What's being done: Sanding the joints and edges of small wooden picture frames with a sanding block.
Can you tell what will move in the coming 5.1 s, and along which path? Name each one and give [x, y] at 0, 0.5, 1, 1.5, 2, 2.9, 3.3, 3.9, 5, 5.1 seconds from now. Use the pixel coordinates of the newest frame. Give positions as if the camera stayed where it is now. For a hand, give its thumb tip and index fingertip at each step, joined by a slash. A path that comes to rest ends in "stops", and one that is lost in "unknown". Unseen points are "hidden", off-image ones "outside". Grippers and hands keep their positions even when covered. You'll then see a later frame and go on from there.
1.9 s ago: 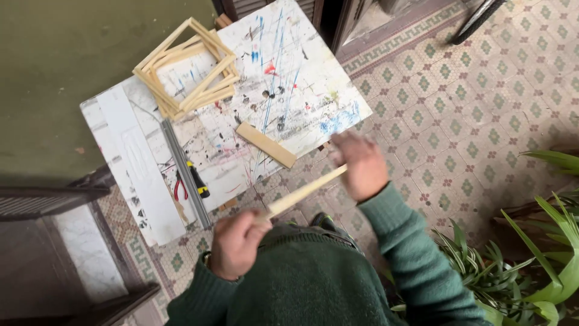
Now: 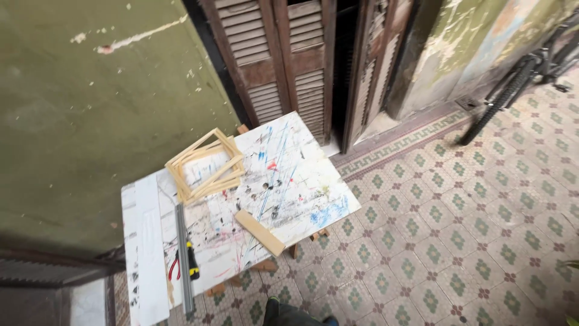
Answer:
small light wooden picture frame: hidden hidden [163, 222] [347, 194] [300, 219] [292, 151] [277, 138] [280, 146] stops
small light wooden picture frame: [204, 163] [204, 163] [204, 163] [204, 163] [204, 163] [204, 163] [204, 163] [204, 163] [193, 157] [190, 154]

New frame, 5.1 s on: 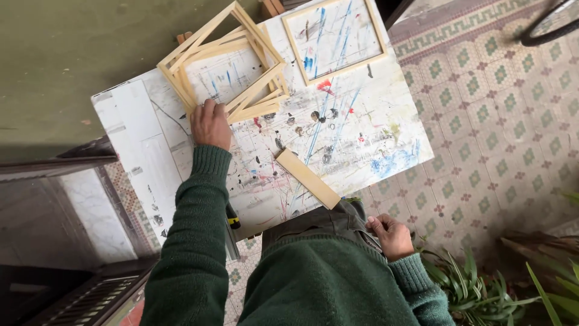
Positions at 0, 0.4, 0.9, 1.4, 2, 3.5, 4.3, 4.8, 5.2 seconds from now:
small light wooden picture frame: [222, 62] [225, 64] [341, 128] [356, 131] [363, 104] [89, 295] [86, 283] [81, 190] [110, 164]
left hand: [223, 115]/[220, 110] [216, 123]/[218, 117] [301, 188]/[302, 178] [305, 172]/[301, 154] [314, 159]/[304, 136] [115, 317]/[104, 313] [127, 303]/[116, 306] [142, 252]/[123, 262] [168, 247]/[148, 256]
right hand: [371, 219]/[370, 226] [362, 191]/[365, 203] [384, 164]/[376, 150] [421, 151]/[404, 139] [439, 123]/[425, 112] [190, 174]/[174, 157] [171, 171]/[160, 166] [225, 198]/[209, 203] [247, 207]/[230, 209]

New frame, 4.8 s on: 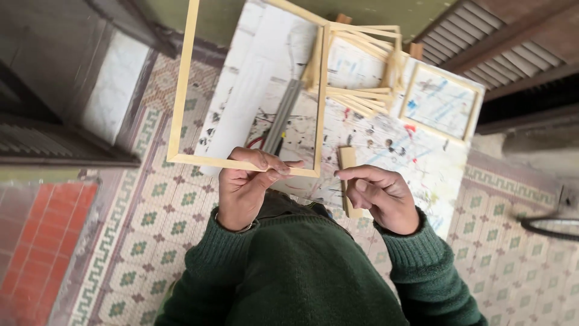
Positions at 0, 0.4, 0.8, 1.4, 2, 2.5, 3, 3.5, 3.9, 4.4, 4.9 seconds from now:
small light wooden picture frame: [251, 83] [310, 93] [312, 104] [316, 112] [318, 111] [316, 109] [314, 110] [309, 114] [301, 119] [311, 123] [305, 125]
left hand: [276, 169]/[266, 166] [311, 184]/[302, 179] [315, 189]/[307, 181] [314, 186]/[306, 181] [313, 185]/[305, 178] [311, 185]/[303, 178] [309, 185]/[299, 176] [307, 186]/[299, 177] [299, 190]/[290, 184] [306, 200]/[295, 190] [303, 197]/[291, 188]
right hand: [361, 182]/[341, 175] [381, 204]/[361, 194] [382, 215]/[367, 200] [396, 222]/[375, 213] [387, 216]/[366, 203] [391, 221]/[369, 209] [380, 216]/[365, 194] [373, 242]/[405, 195] outside/[484, 284] [382, 252]/[426, 198] [409, 323]/[428, 250]

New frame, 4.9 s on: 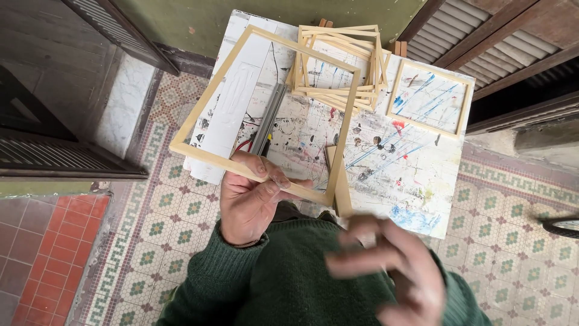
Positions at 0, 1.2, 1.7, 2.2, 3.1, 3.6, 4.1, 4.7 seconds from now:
small light wooden picture frame: [273, 112] [279, 123] [282, 126] [282, 139] [269, 171] [267, 171] [262, 174] [267, 177]
left hand: [275, 182]/[262, 173] [277, 188]/[266, 175] [280, 186]/[272, 175] [273, 174]/[270, 165] stops
right hand: [371, 296]/[382, 220] [350, 264]/[375, 191] [350, 272]/[378, 196] [351, 228]/[381, 173] [335, 220]/[338, 191] [338, 214]/[342, 186] [350, 215]/[352, 186] [327, 233]/[332, 185]

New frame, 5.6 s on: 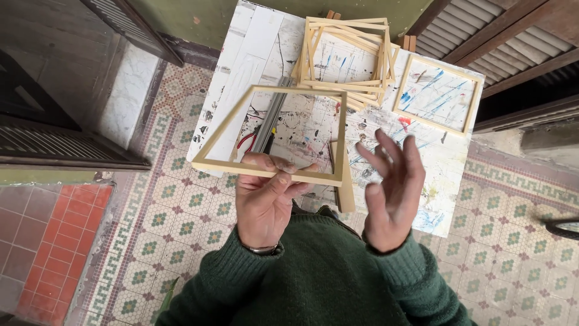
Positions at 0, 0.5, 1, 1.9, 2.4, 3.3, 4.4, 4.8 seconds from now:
small light wooden picture frame: [280, 134] [269, 131] [290, 98] [336, 192] [391, 208] [326, 194] [319, 191] [313, 189]
left hand: [284, 175]/[274, 167] [285, 177]/[276, 172] [307, 212]/[295, 205] [313, 198]/[338, 177] [294, 232]/[307, 216] [253, 213]/[253, 189] [282, 209]/[287, 180] [297, 202]/[300, 177]
right hand: [370, 183]/[408, 137] [360, 226]/[400, 179] [421, 169]/[360, 146] [369, 198]/[371, 159] [476, 194]/[455, 170] [554, 207]/[575, 127] [336, 151]/[374, 47] [295, 174]/[336, 59]

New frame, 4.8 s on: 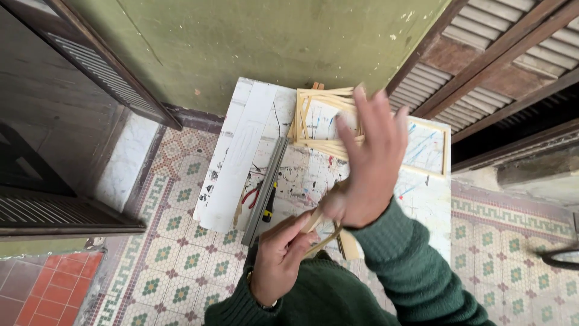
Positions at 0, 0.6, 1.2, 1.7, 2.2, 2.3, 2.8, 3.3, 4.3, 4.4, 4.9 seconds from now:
small light wooden picture frame: [321, 222] [305, 217] [283, 216] [267, 204] [265, 189] [255, 195] [142, 215] [134, 222] [193, 221] [209, 226] [248, 234]
left hand: [308, 235]/[309, 212] [243, 232]/[248, 210] [229, 223]/[235, 205] [234, 214]/[235, 206] [278, 224]/[277, 219] [293, 221]/[282, 200] [208, 206]/[205, 193] [193, 219]/[189, 214] [270, 190]/[278, 176] [284, 195]/[295, 179] [321, 209]/[334, 196]
right hand: [321, 201]/[343, 113] [403, 164]/[385, 119] [319, 199]/[318, 178] [320, 195]/[308, 172] [304, 199]/[299, 176] [288, 204]/[285, 178] [276, 204]/[278, 172] [254, 177]/[251, 154] [345, 196]/[302, 178] [360, 211]/[313, 187] [395, 239]/[346, 204]

